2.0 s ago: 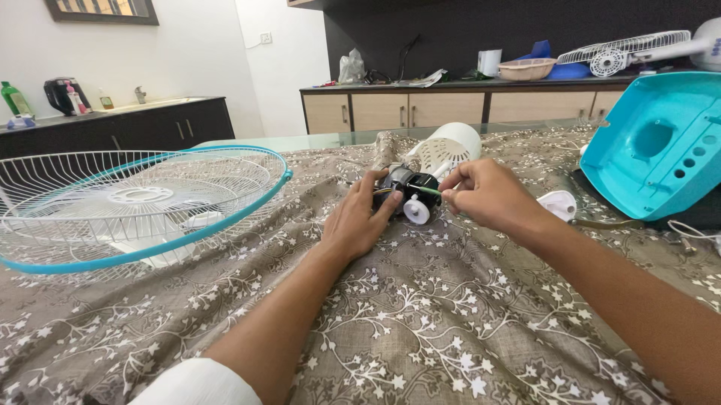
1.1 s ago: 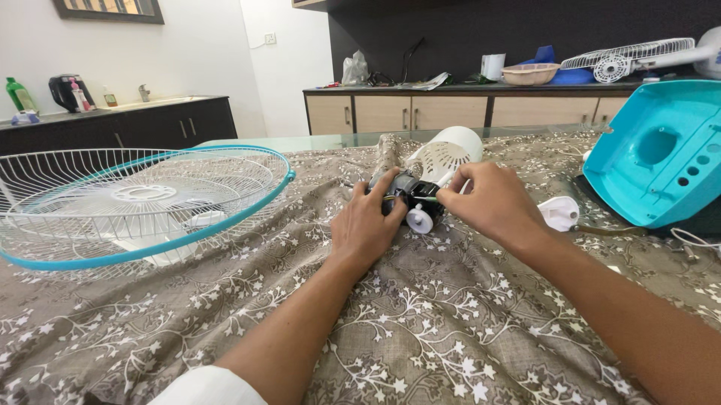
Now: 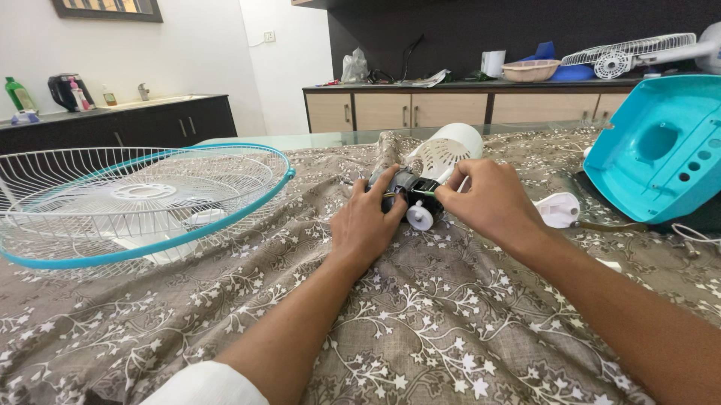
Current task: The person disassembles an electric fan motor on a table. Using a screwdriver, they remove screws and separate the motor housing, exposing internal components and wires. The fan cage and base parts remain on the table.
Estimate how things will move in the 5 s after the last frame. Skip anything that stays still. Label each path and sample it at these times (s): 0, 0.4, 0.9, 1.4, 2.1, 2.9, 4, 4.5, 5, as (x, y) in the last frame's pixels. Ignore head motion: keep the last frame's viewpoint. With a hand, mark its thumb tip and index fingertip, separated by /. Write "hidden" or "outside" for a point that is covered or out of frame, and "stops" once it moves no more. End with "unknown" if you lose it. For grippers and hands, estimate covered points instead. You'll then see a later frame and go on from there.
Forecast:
left hand: (402, 198)/(392, 165) (399, 199)/(392, 166) (398, 197)/(392, 165) (398, 197)/(391, 165) (399, 197)/(389, 164) (397, 196)/(389, 162) (405, 195)/(402, 174) (408, 198)/(407, 181) (409, 197)/(408, 182)
right hand: (445, 194)/(456, 196) (446, 200)/(450, 194) (446, 199)/(439, 187) (436, 200)/(437, 189) (438, 199)/(427, 185) (442, 198)/(429, 177) (439, 196)/(439, 194) (437, 187)/(435, 189) (431, 200)/(439, 186)

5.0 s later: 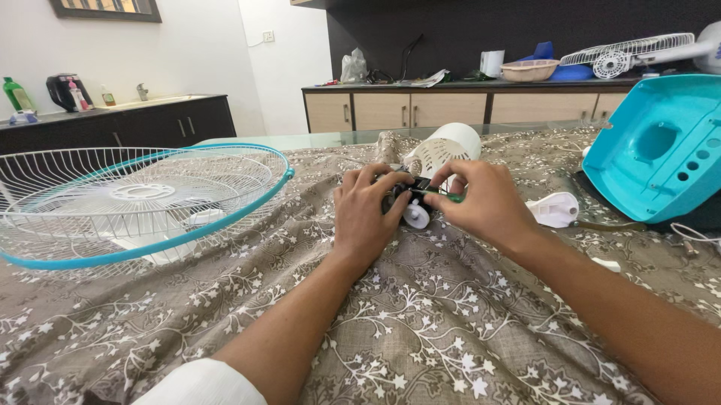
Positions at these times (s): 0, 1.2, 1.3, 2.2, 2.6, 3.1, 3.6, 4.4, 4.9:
right hand: (431, 200)/(439, 185) (442, 200)/(433, 180) (437, 206)/(430, 186) (431, 201)/(436, 188) (439, 202)/(437, 188) (437, 202)/(439, 189) (443, 191)/(439, 184) stops

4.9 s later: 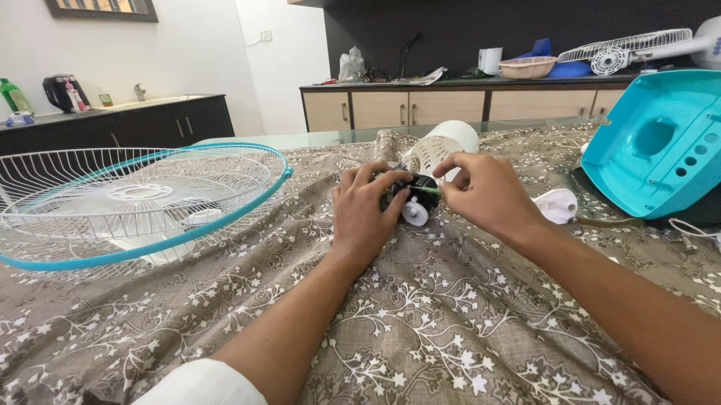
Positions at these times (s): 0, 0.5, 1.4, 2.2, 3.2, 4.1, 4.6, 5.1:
green screwdriver: (434, 190) (436, 195) (435, 188) (455, 164) (450, 168) (449, 172) (452, 170) (443, 176)
left hand: (407, 194)/(406, 179) (406, 196)/(406, 180) (410, 192)/(407, 177) (408, 193)/(412, 183) (409, 194)/(411, 182) (377, 159)/(370, 162) (326, 198)/(327, 193) (338, 210)/(339, 208)
right hand: (444, 191)/(439, 177) (435, 205)/(427, 183) (436, 201)/(428, 173) (448, 168)/(458, 169) (444, 175)/(451, 178) (445, 178)/(451, 181) (444, 171)/(455, 186) (412, 219)/(442, 192)

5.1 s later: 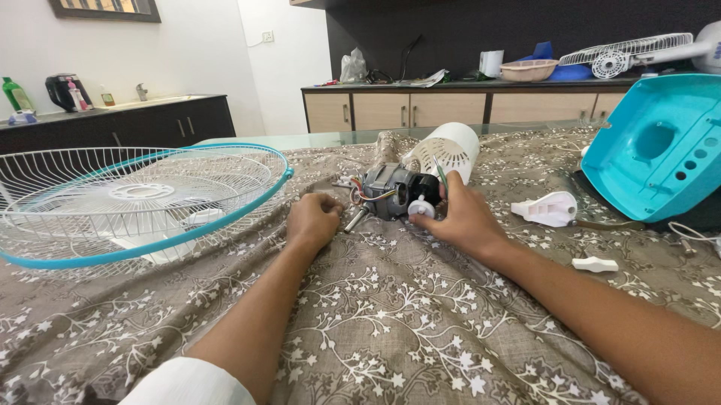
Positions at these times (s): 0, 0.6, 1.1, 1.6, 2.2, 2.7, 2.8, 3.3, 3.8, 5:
black and grey fan motor: (399, 191) (400, 194) (403, 193) (401, 195) (398, 193) (402, 195) (401, 194) (406, 193) (404, 193) (372, 166)
green screwdriver: (443, 178) (442, 178) (452, 174) (470, 169) (445, 176) (444, 175) (444, 176) (449, 176) (453, 168) (465, 146)
left hand: (338, 211)/(339, 210) (337, 212)/(336, 207) (325, 185)/(331, 175) (354, 184)/(362, 184) (317, 208)/(327, 205) (311, 219)/(313, 209) (310, 219)/(312, 209) (390, 201)/(372, 190) (405, 233)/(385, 161) (383, 195)/(348, 150)
right hand: (412, 220)/(442, 194) (416, 221)/(445, 196) (416, 224)/(453, 195) (445, 179)/(472, 192) (418, 219)/(447, 195) (416, 223)/(445, 194) (418, 223)/(446, 197) (417, 224)/(446, 196) (415, 216)/(439, 169) (457, 161)/(458, 167)

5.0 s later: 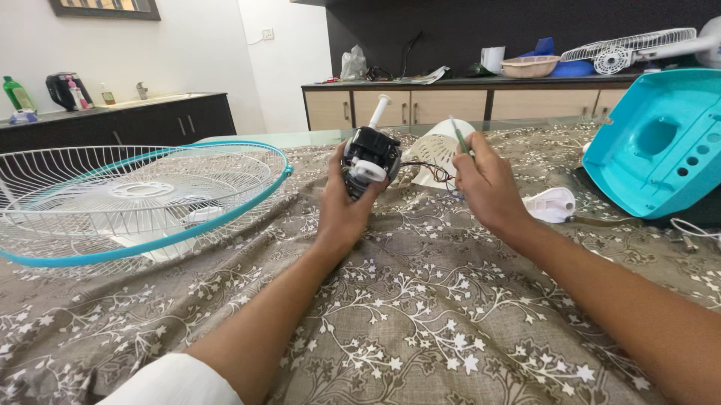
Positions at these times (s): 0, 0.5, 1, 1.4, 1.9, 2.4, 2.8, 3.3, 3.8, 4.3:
black and grey fan motor: (370, 160) (386, 169) (386, 168) (388, 168) (388, 169) (390, 168) (391, 169) (382, 164) (392, 172) (400, 174)
green screwdriver: (462, 138) (452, 153) (465, 146) (445, 158) (446, 155) (452, 154) (446, 147) (431, 155) (450, 157) (434, 182)
left hand: (380, 188)/(345, 143) (395, 192)/(361, 150) (392, 192)/(359, 153) (393, 192)/(362, 153) (396, 193)/(366, 152) (397, 194)/(367, 152) (397, 194)/(365, 153) (393, 187)/(361, 155) (400, 195)/(369, 152) (405, 203)/(366, 155)
right hand: (454, 153)/(456, 159) (438, 160)/(443, 149) (448, 140)/(450, 150) (429, 159)/(430, 161) (426, 157)/(431, 156) (430, 154)/(436, 157) (425, 153)/(436, 155) (411, 171)/(418, 158) (427, 165)/(435, 158) (439, 176)/(453, 196)

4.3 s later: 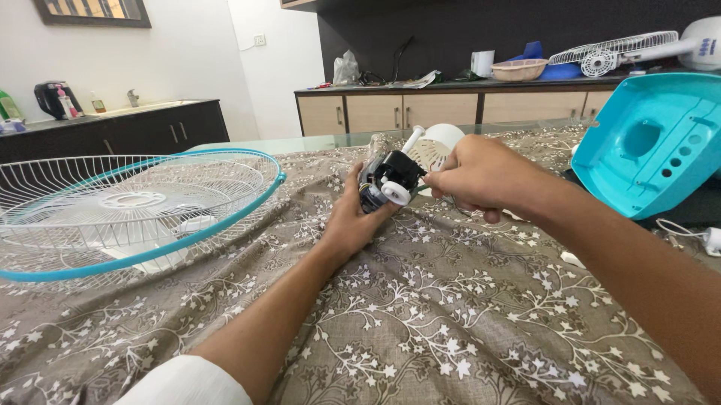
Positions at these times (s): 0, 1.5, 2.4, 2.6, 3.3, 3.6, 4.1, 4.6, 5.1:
black and grey fan motor: (391, 180) (392, 184) (395, 190) (393, 188) (391, 182) (368, 166) (401, 157) (413, 161) (417, 171)
green screwdriver: (424, 188) (423, 197) hidden hidden hidden (432, 200) (444, 167) (457, 176) (450, 185)
left hand: (396, 209)/(358, 161) (395, 215)/(364, 166) (394, 221)/(367, 171) (393, 219)/(367, 169) (394, 216)/(359, 169) (374, 195)/(339, 164) (423, 188)/(360, 133) (408, 191)/(367, 144) (403, 185)/(370, 162)
right hand: (428, 182)/(443, 201) (436, 199)/(439, 201) (433, 200)/(447, 208) (430, 201)/(443, 210) (439, 220)/(454, 222) (413, 208)/(429, 206) (400, 184)/(421, 168) (417, 189)/(434, 151) (443, 196)/(425, 137)

